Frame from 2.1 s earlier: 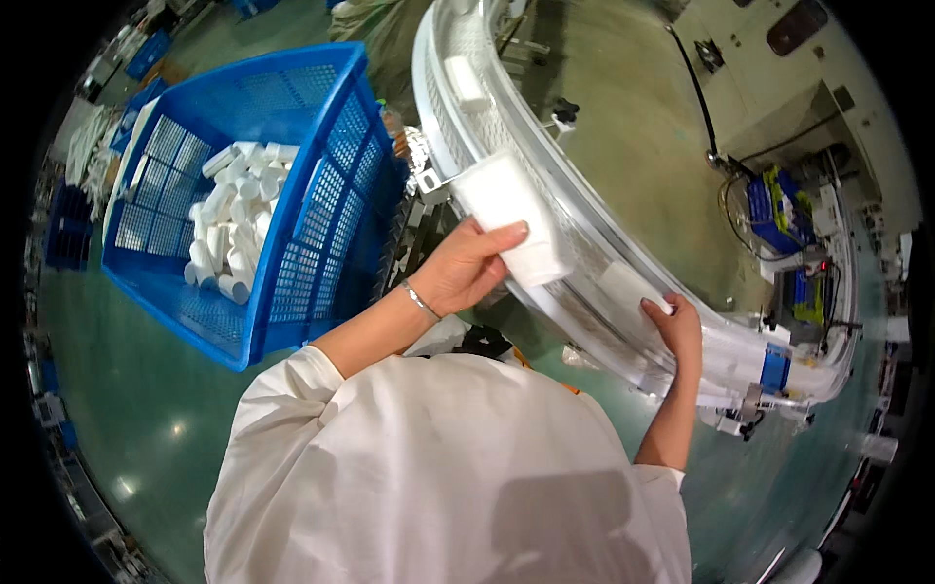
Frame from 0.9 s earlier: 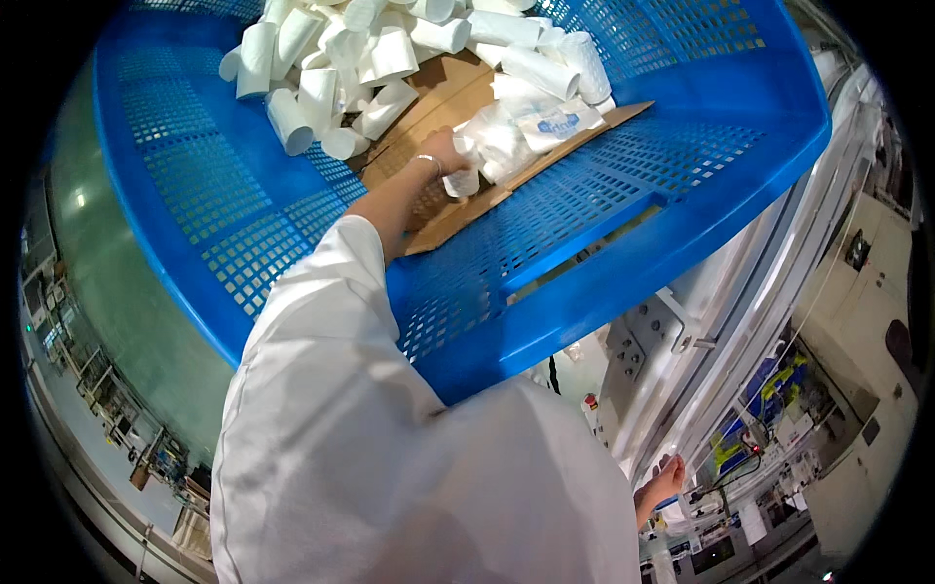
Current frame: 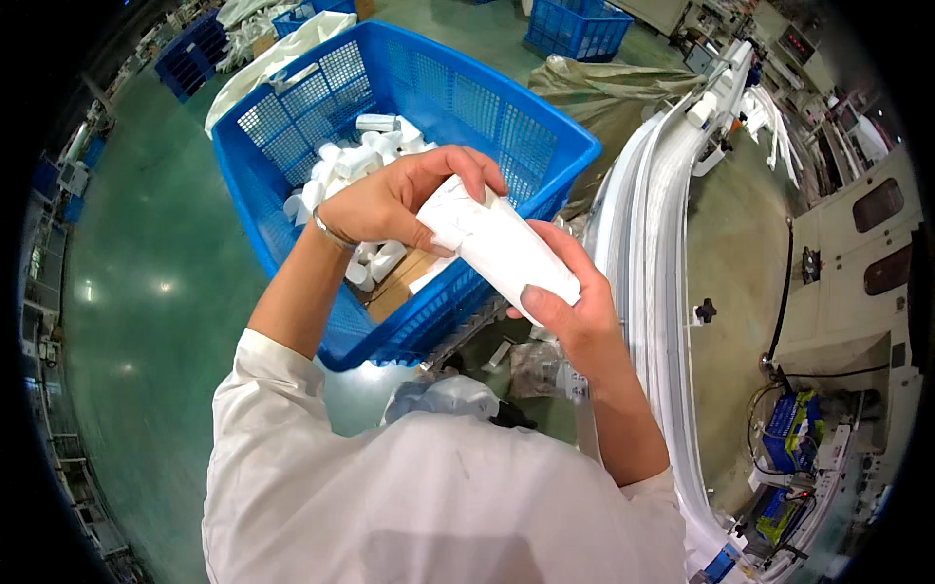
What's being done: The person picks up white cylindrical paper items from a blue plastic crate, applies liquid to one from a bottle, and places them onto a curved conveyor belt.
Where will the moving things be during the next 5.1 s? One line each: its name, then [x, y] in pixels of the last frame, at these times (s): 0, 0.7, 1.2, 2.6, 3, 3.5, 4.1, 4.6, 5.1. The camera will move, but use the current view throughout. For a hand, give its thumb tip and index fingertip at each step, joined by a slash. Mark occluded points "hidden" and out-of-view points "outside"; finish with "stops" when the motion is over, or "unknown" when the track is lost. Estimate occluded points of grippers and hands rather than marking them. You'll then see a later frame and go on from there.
white paper roll with loose outer sheet: [500, 248] [399, 285] [270, 264] [322, 286] [294, 303] [359, 360] [398, 209] [325, 196] [315, 193]
torn scrap of white paper: hidden hidden hidden [476, 284] [568, 300] [544, 329] stops
left hand: [442, 259]/[474, 191] [320, 268]/[371, 223] [249, 241]/[306, 222] [323, 288]/[360, 256] [286, 317]/[345, 276] [359, 380]/[405, 364] [386, 199]/[413, 185] [307, 178]/[346, 175] [292, 175]/[328, 172]
right hand: [524, 304]/[539, 227] [457, 299]/[433, 274] [279, 277]/[287, 278] [360, 268]/[370, 269] [523, 305]/[529, 316] [389, 374]/[418, 330] [536, 290]/[532, 281] [576, 207]/[580, 211] [556, 227]/[570, 228]

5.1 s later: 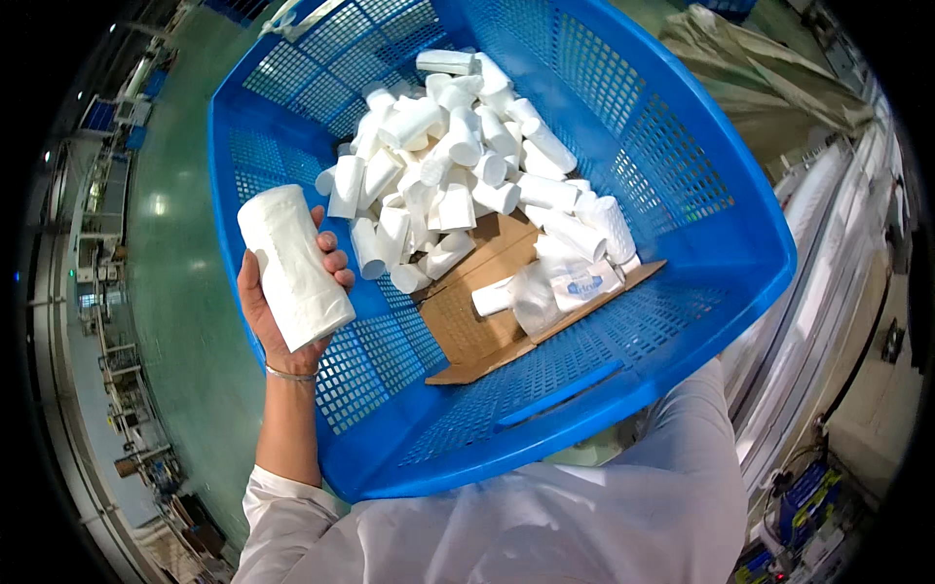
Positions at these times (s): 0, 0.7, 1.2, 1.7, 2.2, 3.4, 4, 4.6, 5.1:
white paper roll with loose outer sheet: [295, 267] [311, 275] [317, 406] [314, 482] [332, 516] [368, 549] [355, 517] [365, 536] [367, 562]
left hand: [249, 254]/[321, 213] [255, 256]/[349, 214] [245, 335]/[326, 363] [251, 419]/[326, 496] [264, 460]/[353, 537] [313, 502]/outside [285, 454]/[374, 540] [286, 461]/[379, 560] [297, 511]/outside

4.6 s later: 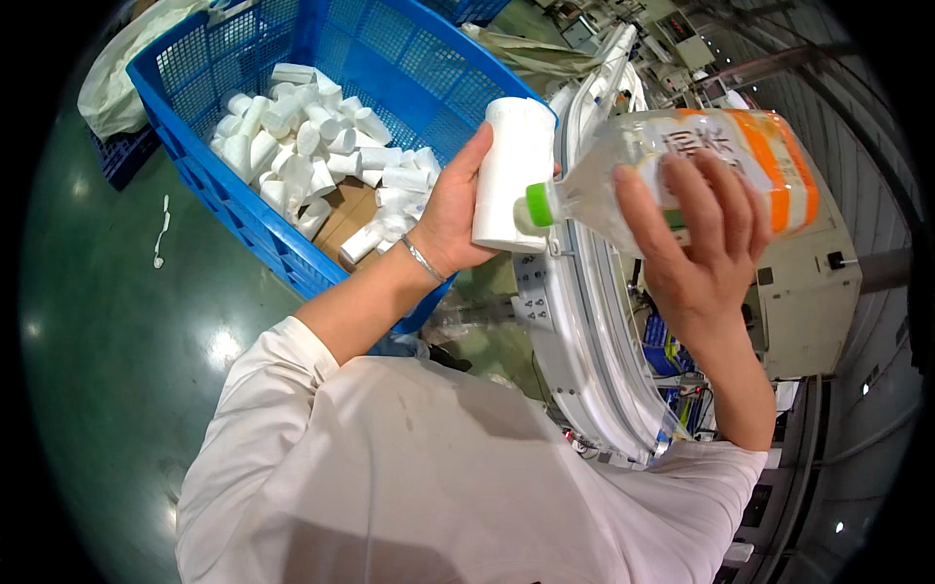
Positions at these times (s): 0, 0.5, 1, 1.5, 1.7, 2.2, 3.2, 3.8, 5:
white paper roll with loose outer sheet: [514, 175] [523, 203] [521, 235] [528, 218] [528, 227] [432, 170] [392, 160] [409, 167] [606, 312]
plastic bottle with green cap and orange label: [679, 178] [677, 186] [670, 153] [669, 171] [648, 150] [558, 98] hidden hidden [486, 174]
left hand: [480, 123]/[542, 136] [497, 146]/[558, 161] [501, 174]/[568, 203] [512, 167]/[560, 191] [510, 170]/[562, 197] [410, 127]/[451, 131] [377, 120]/[389, 123] [389, 125]/[408, 136] [587, 275]/[574, 263]
right hand: [655, 214]/[628, 187] [664, 217]/[642, 186] [687, 179]/[694, 124] [675, 190]/[661, 153] [670, 170]/[674, 123] [583, 89]/[616, 94] [487, 141]/[500, 142] [469, 198]/[464, 197] [631, 327]/[634, 311]

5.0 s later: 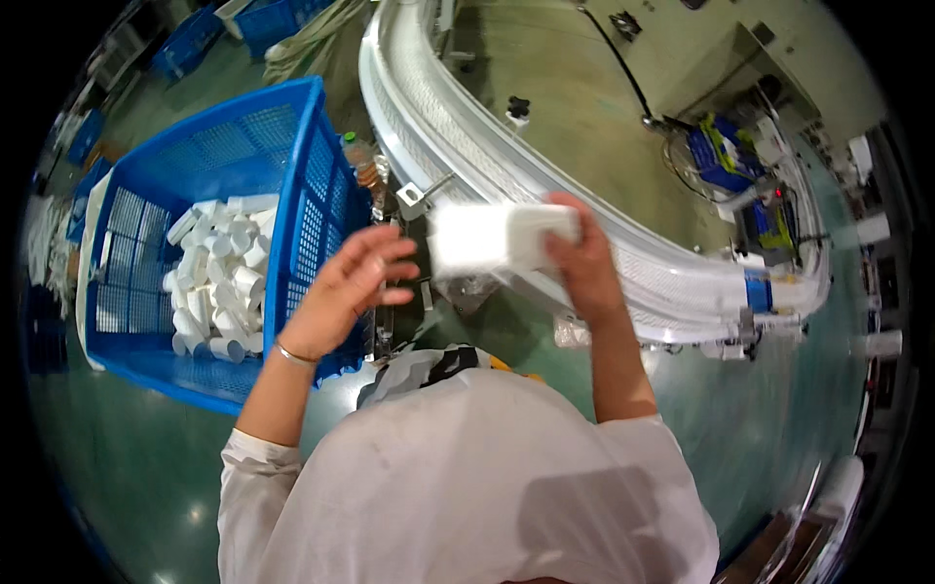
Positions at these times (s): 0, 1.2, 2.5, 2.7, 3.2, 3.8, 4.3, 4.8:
white paper roll: hidden [307, 218] hidden hidden [238, 196] [452, 242] [493, 336] [487, 235]
white paper roll: [329, 191] [329, 191] [335, 211] [340, 209] [252, 152] [515, 191] [702, 206] [680, 184]
left hand: [372, 253]/[389, 228] [302, 220]/[291, 211] [323, 197]/[305, 205] [325, 195]/[312, 198] [201, 180]/[222, 149] [460, 237]/[449, 180] [586, 319]/[595, 194] [543, 274]/[477, 167]
right hand: [550, 236]/[556, 204] [638, 212]/[648, 203] [556, 201]/[562, 203] [558, 204]/[561, 202] [533, 184]/[547, 166] [537, 224]/[554, 191] [751, 264]/[724, 234] [760, 256]/[733, 216]

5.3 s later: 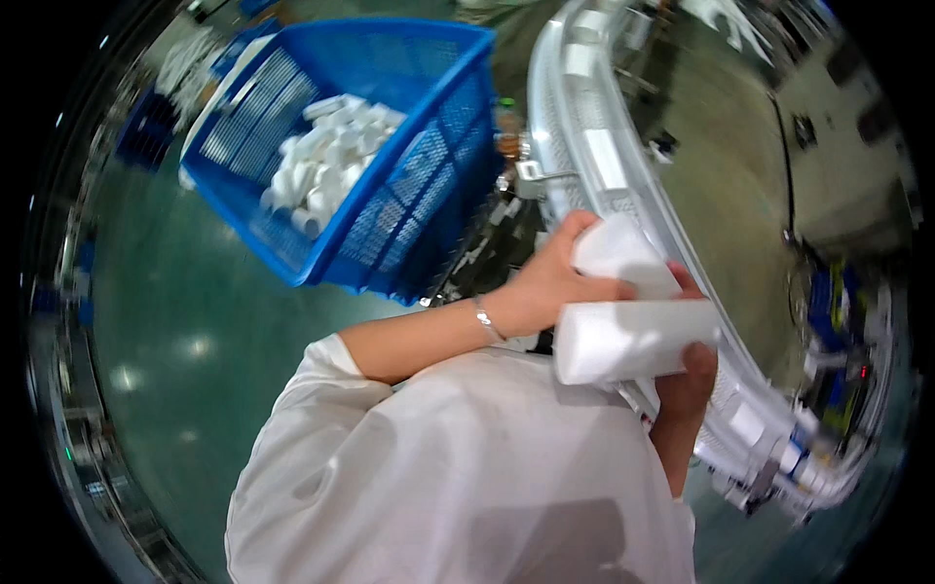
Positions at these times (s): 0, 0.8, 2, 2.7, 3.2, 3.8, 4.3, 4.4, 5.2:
white paper roll: [625, 258] [695, 179] [704, 192] [724, 212] [734, 261] [705, 211] [704, 188] [715, 209] hidden
white paper roll: [636, 340] [711, 216] [716, 233] [725, 250] [728, 300] [710, 246] [719, 227] [723, 250] [699, 254]
clear plastic bag with blue print: [436, 178] [436, 178] [430, 170] [241, 39] outside outside hidden hidden hidden
white paper roll: hidden hidden hidden hidden hidden [407, 231] [407, 231] [412, 234] [388, 213]
left hand: [626, 293]/[610, 236] [396, 200]/[388, 193] [415, 206]/[403, 209] [219, 41]/[208, 44] outside [363, 39]/[365, 36] [399, 238]/[398, 217] [413, 244]/[411, 236] [390, 239]/[393, 240]
right hand: [696, 345]/[678, 280] [746, 200]/[739, 211] [749, 210]/[749, 228] [767, 266]/[757, 262] [767, 320]/[763, 317] [751, 252]/[745, 254] [756, 224]/[749, 227] [762, 248]/[755, 250] [734, 259]/[725, 255]

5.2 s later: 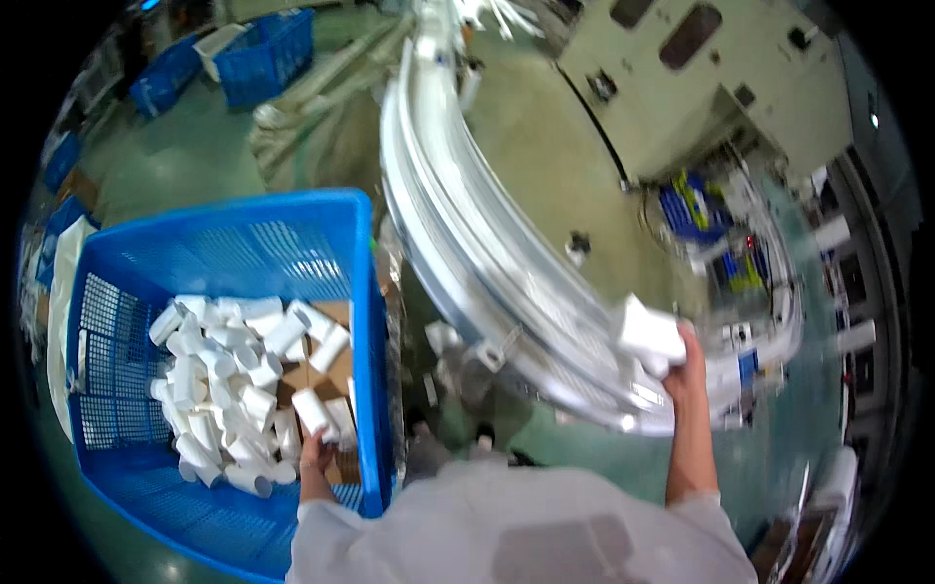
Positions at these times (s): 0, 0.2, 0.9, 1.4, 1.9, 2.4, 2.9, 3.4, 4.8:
white paper roll: [650, 334] [601, 325] hidden hidden hidden hidden hidden hidden hidden
white paper roll: [313, 413] [316, 392] [370, 319] [655, 294] hidden hidden hidden hidden hidden
white paper roll: [342, 420] [342, 420] [342, 420] [356, 402] [306, 369] [436, 276] hidden hidden hidden
white paper roll: [325, 348] [325, 348] [325, 348] [325, 348] [325, 348] [325, 348] [341, 345] [344, 293] hidden
left hand: [324, 431]/[323, 426] [325, 409]/[328, 405] [363, 384]/[349, 274] [353, 407]/[336, 405] [284, 383]/[316, 365] [265, 303]/[295, 296] [347, 365]/[331, 356] [329, 354]/[322, 280] [200, 392]/[207, 351]
right hand: [683, 328]/[669, 322] [638, 309]/[623, 308] [499, 368]/[522, 219] [676, 292]/[671, 287] [614, 325]/[614, 323] [448, 293]/[466, 238] [633, 336]/[637, 333] [352, 317]/[359, 198] [596, 329]/[590, 309]

